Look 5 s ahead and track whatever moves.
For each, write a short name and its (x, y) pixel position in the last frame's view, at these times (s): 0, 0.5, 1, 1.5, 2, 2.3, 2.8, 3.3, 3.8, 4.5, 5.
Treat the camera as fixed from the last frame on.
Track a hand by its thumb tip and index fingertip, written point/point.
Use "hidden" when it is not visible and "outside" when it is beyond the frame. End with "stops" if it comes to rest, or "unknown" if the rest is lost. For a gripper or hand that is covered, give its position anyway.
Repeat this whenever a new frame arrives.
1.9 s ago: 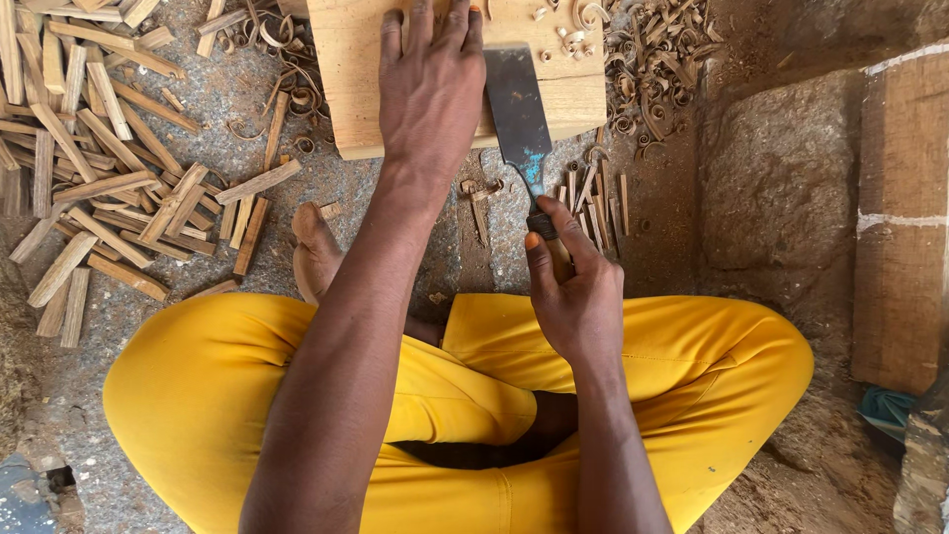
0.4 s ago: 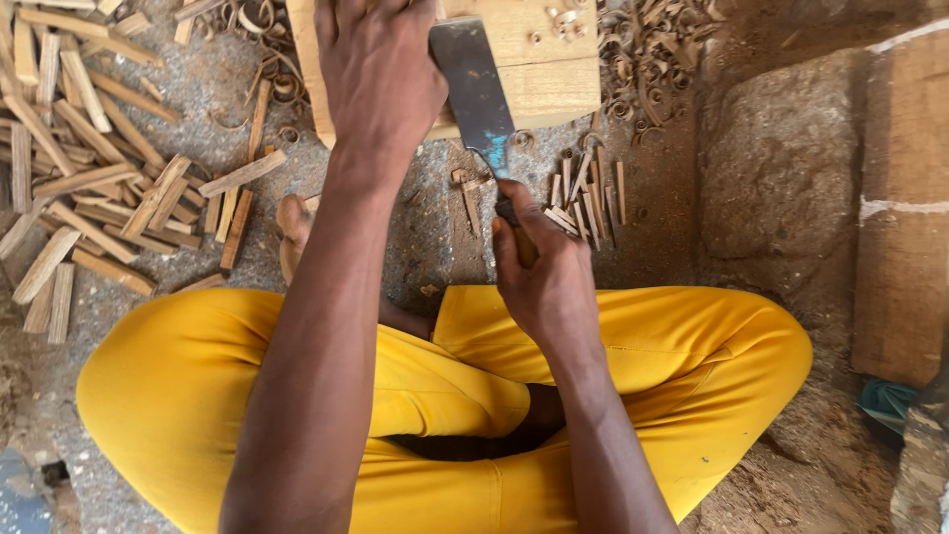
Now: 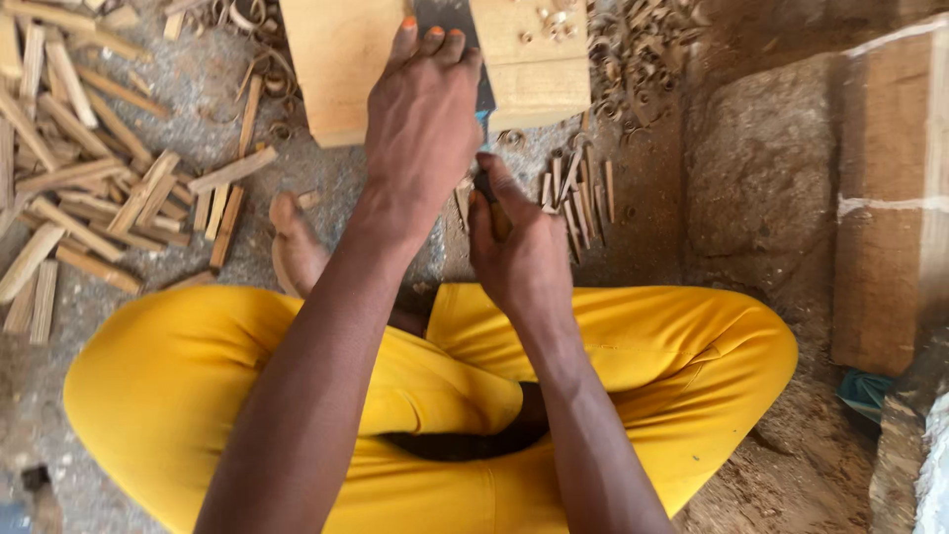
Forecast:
wide chisel with blue paint and wooden handle: (480, 119) (490, 98) (525, 181) (512, 177) (498, 192) (498, 175) (504, 180) (494, 179) (498, 180) (472, 94) (654, 126)
thin tapered wooden peg: hidden hidden hidden (459, 12) (585, 145) hidden hidden hidden hidden hidden hidden
rough rectangular wooden stick: (233, 169) (233, 169) (233, 169) (233, 169) (233, 169) (233, 169) (233, 169) (233, 169) (255, 86) outside outside
left hand: (447, 95)/(471, 58) (440, 40)/outside outside (461, 10)/outside (576, 116)/(576, 102) (612, 192)/(606, 205) (331, 10)/outside (239, 152)/(217, 133) (238, 110)/(225, 101) outside outside
right hand: (483, 196)/(489, 155) (491, 176)/(496, 138) (524, 256)/(534, 223) (506, 251)/(515, 210) (473, 271)/(505, 210) (471, 294)/(483, 264) (475, 267)/(506, 203) (468, 268)/(499, 208) (474, 260)/(501, 201) (497, 177)/(499, 131) (624, 195)/(650, 161)

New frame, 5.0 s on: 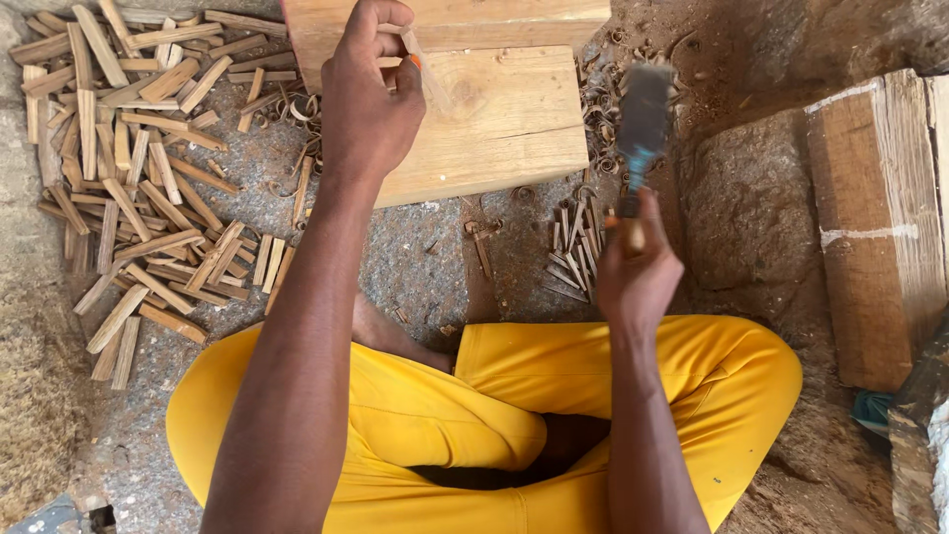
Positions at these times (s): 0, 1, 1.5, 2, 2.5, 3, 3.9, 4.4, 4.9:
wide chisel with blue paint and wooden handle: (638, 160) (615, 167) (547, 195) (537, 195) (547, 189) (539, 201) (488, 228) (485, 227) (494, 223)
rough rectangular wooden stick: (426, 70) (423, 73) (441, 84) stops
left hand: (408, 61)/(405, 17) (424, 95)/(418, 86) (435, 130)/(439, 96) (419, 134)/(444, 104) (438, 138)/(432, 105) (436, 136)/(435, 109) (415, 126)/(438, 102) (417, 125)/(437, 99) (425, 129)/(441, 100)
right hand: (617, 223)/(638, 191) (601, 239)/(622, 208) (536, 262)/(559, 228) (524, 264)/(548, 224) (530, 256)/(558, 213) (525, 267)/(544, 228) (494, 304)/(503, 261) (492, 303)/(502, 258) (506, 285)/(511, 253)

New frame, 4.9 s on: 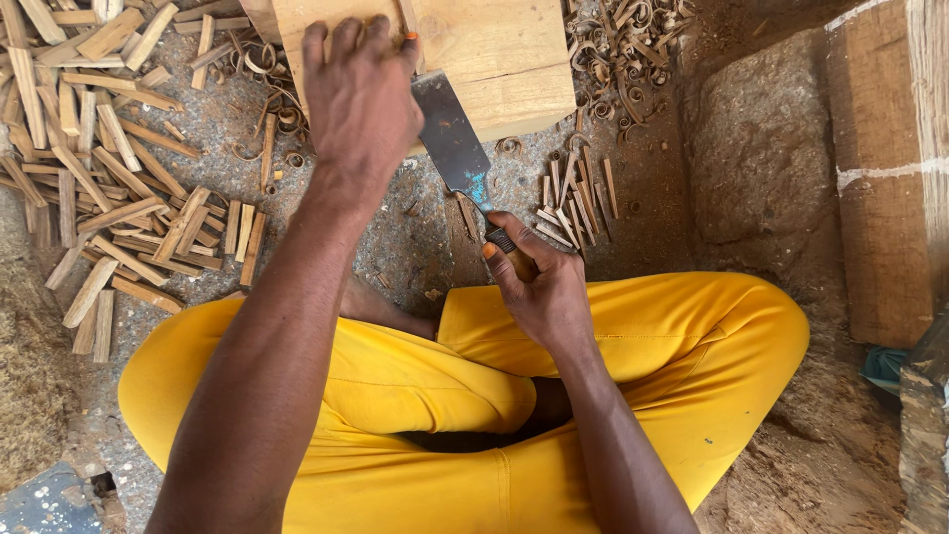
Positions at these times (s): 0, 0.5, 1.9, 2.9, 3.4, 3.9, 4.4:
wide chisel with blue paint and wooden handle: (474, 184) (467, 171) (533, 126) (513, 171) (488, 191) (482, 186) (479, 180)
rough rectangular wooden stick: (411, 28) (423, 28) (417, 22) (423, 30) (430, 30) stops
left hand: (399, 81)/(414, 45) (541, 162)/(575, 153) (426, 81)/(417, 36) (422, 82)/(426, 50) (407, 86)/(432, 47) (407, 86)/(431, 45) (413, 88)/(431, 39)
right hand: (489, 252)/(495, 216) (485, 254)/(495, 231) (527, 200)/(543, 160) (509, 245)/(528, 199) (497, 268)/(508, 222) (491, 260)/(500, 215) (489, 254)/(493, 211)

